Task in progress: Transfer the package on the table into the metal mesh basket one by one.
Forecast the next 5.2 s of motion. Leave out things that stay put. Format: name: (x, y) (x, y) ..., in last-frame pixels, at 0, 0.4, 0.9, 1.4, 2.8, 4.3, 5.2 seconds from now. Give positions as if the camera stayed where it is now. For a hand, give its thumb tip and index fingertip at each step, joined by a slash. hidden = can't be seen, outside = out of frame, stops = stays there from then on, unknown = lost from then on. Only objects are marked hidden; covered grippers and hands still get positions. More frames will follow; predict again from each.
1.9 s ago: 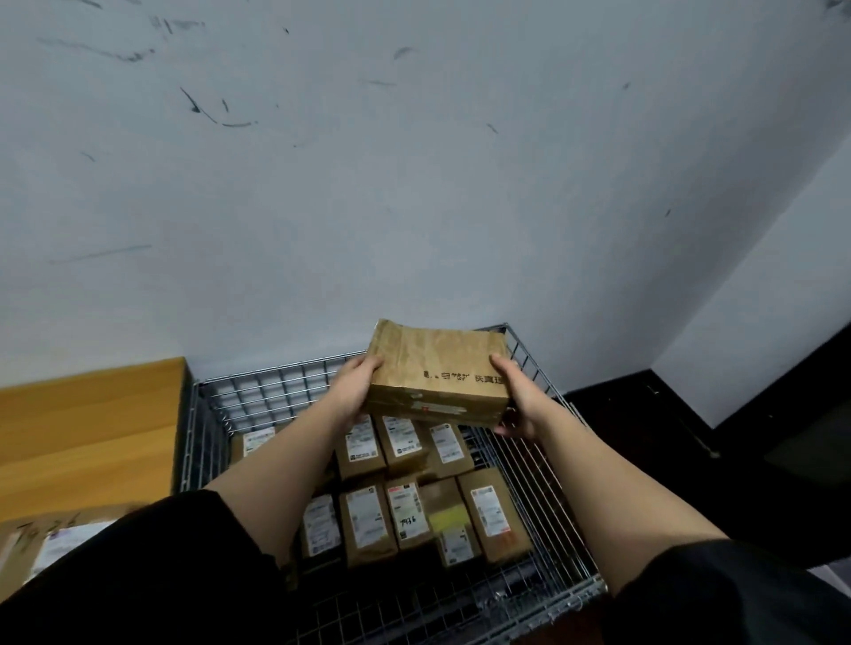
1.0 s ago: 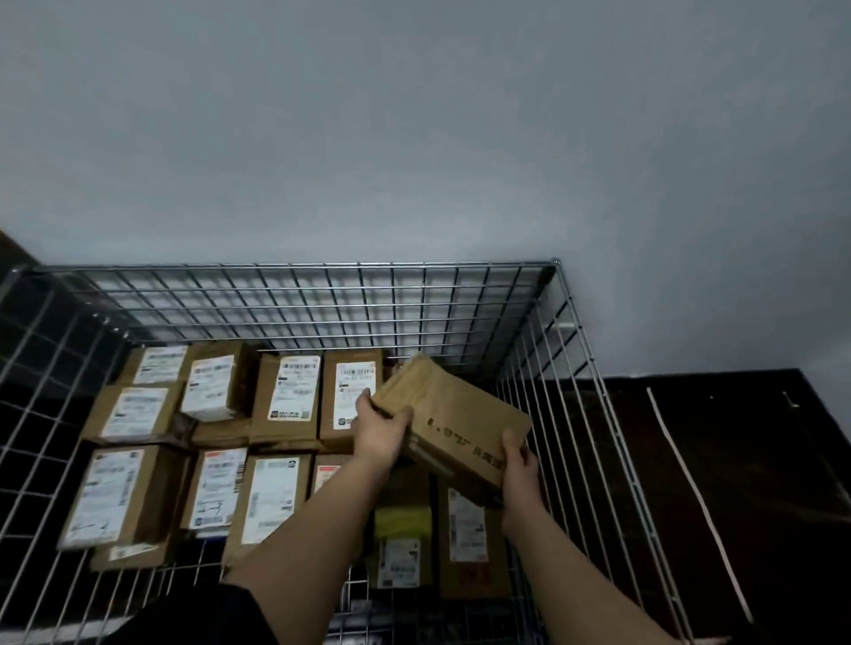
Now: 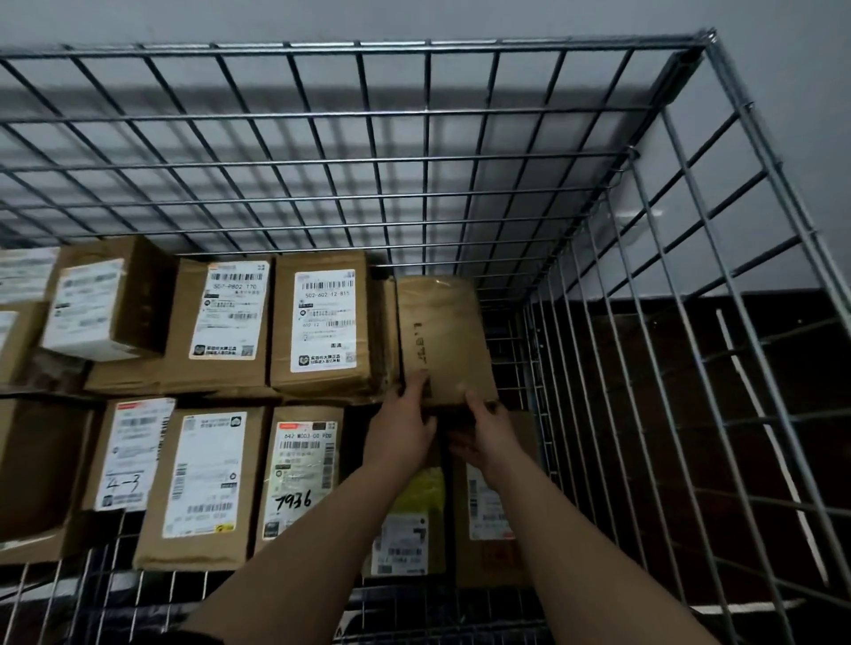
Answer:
left hand: (433, 411)/(425, 359) (419, 423)/(424, 363) (358, 365)/(341, 330) unknown
right hand: (465, 390)/(476, 396) (463, 385)/(479, 390) (464, 363)/(485, 328) unknown

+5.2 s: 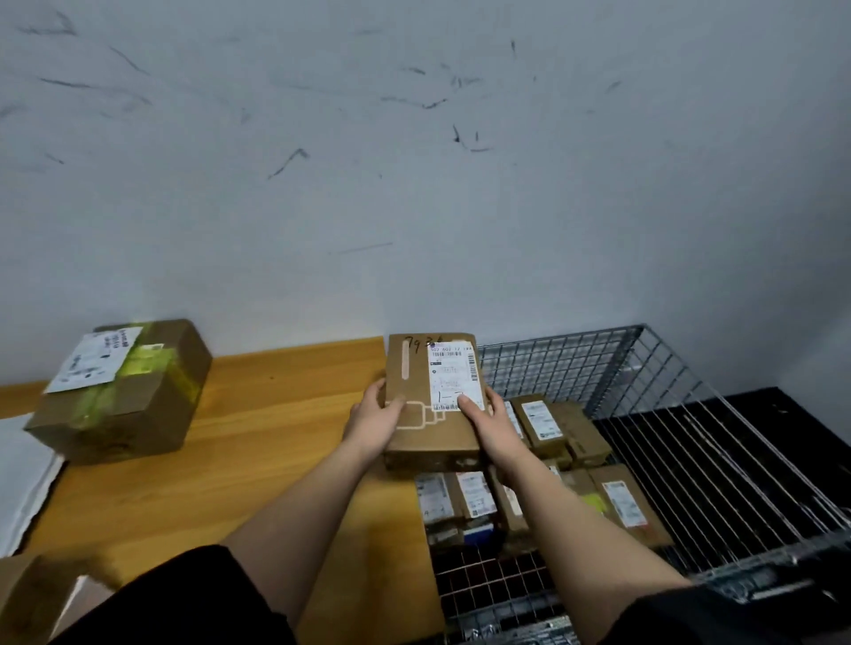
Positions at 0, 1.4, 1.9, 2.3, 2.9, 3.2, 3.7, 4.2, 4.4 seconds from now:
flat brown box with white line drawing and label: (433, 396) (658, 379) (671, 343) (645, 380) (588, 414) (580, 418) stops
left hand: (403, 391)/(384, 376) (655, 396)/(627, 390) (666, 364)/(637, 365) (650, 394)/(621, 393) (590, 436)/(573, 437) (581, 443)/(569, 448) (579, 444)/(565, 447) (585, 409)/(582, 418) (598, 356)/(584, 360)
right hand: (456, 397)/(477, 387) (695, 382)/(692, 393) (709, 346)/(699, 355) (672, 381)/(668, 391) (613, 413)/(613, 416) (605, 421)/(604, 422) (597, 429)/(600, 425) (622, 396)/(622, 396) (639, 349)/(638, 352)

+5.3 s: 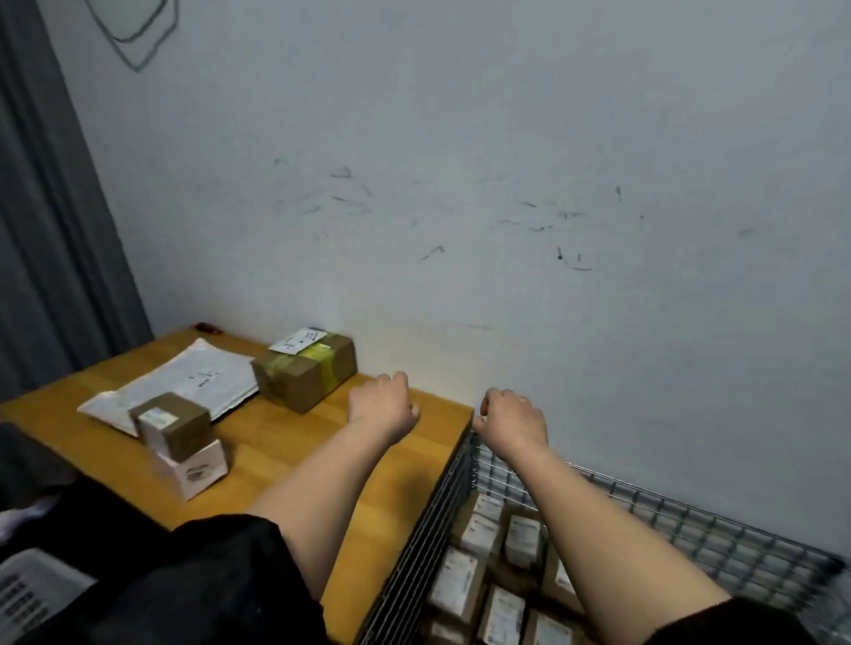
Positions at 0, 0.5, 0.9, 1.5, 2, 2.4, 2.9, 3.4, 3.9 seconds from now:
small brown box with wraparound white label: (172, 426) (172, 426) (172, 426) (165, 422) (175, 405) (282, 388) (466, 466) (501, 505) (511, 576)
left hand: (415, 396)/(400, 384) (302, 397)/(292, 387) (267, 385)/(255, 376) (159, 396)/(149, 379) (165, 380)/(160, 382) (275, 360)/(278, 361) (449, 452)/(438, 440) (495, 513)/(486, 506) (498, 579)/(492, 573)
right hand: (480, 410)/(488, 401) (352, 405)/(365, 397) (321, 388)/(332, 382) (161, 429)/(209, 393) (162, 416)/(207, 390) (294, 381)/(319, 387) (497, 467)/(499, 478) (521, 524)/(521, 535) (517, 601)/(526, 598)

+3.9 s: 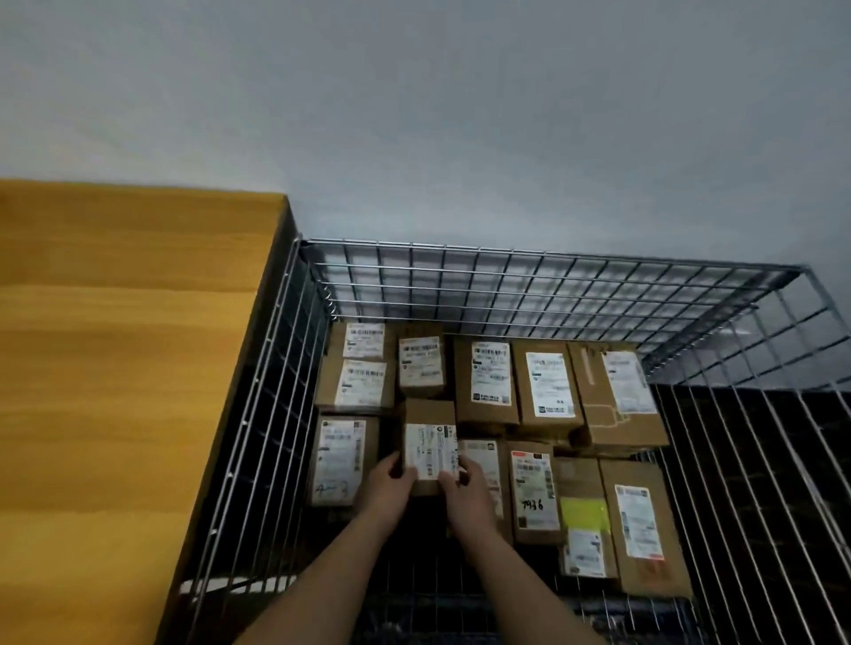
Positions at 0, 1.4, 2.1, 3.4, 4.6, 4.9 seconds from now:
small brown box with wraparound white label: (429, 443) (414, 459) stops
small pale pink box with label: outside outside outside outside (646, 457) (628, 484)
left hand: (412, 459)/(402, 445) (157, 392)/(142, 379) outside outside (657, 505)/(612, 472) (640, 521)/(607, 489)
right hand: (446, 471)/(454, 453) (275, 321)/(289, 340) outside outside (710, 496)/(690, 484) (666, 502)/(661, 492)

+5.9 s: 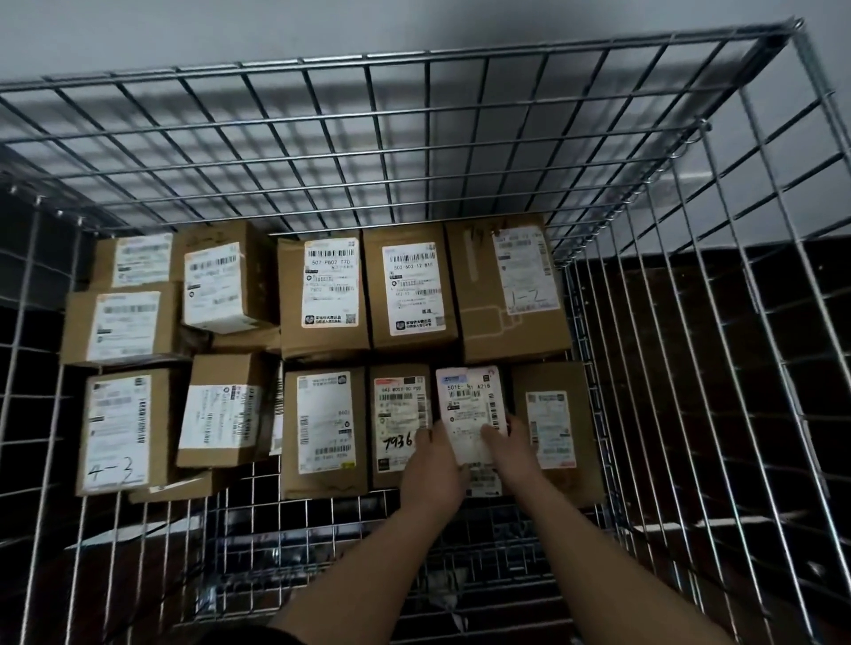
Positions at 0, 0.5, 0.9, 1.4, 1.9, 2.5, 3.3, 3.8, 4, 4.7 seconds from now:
left hand: (467, 464)/(444, 420) (422, 439)/(408, 418) outside unknown
right hand: (481, 427)/(484, 417) (496, 407)/(516, 405) (148, 301)/(209, 313) unknown

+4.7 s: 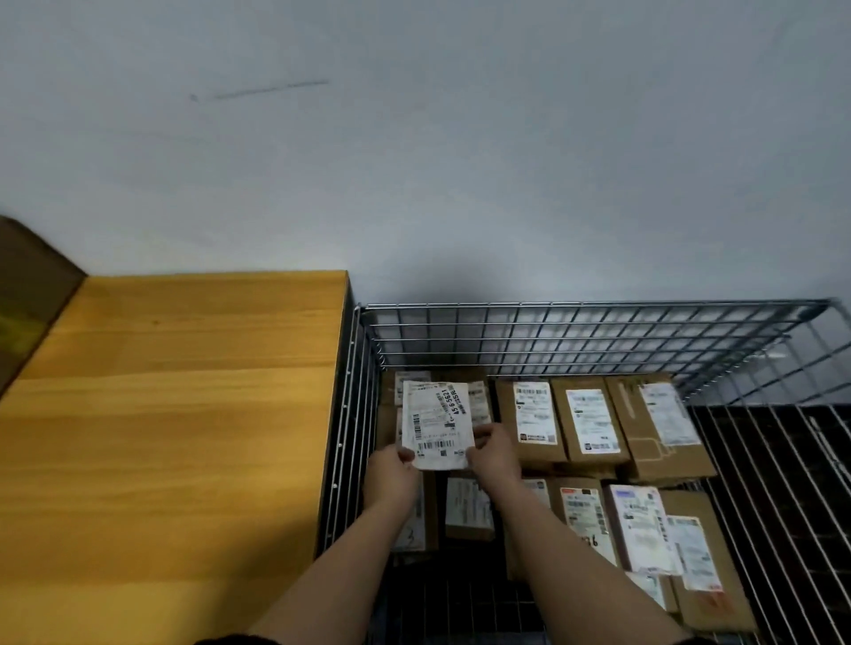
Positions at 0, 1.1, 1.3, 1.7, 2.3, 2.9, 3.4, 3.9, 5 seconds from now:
small flat white mailer pouch: (437, 424) (412, 403) stops
large brown box with crossed yellow tape: (29, 293) (29, 293) (29, 293) outside (51, 322) (67, 332) (208, 269) (480, 401) outside
left hand: (407, 461)/(410, 450) (271, 353)/(288, 364) (3, 344)/(27, 360) outside outside outside outside (328, 476)/(277, 436) outside/(422, 638)
right hand: (473, 450)/(472, 433) (367, 339)/(365, 343) (187, 297)/(199, 299) outside outside outside/(16, 258) (22, 169)/(184, 214) (635, 494)/(636, 486) outside

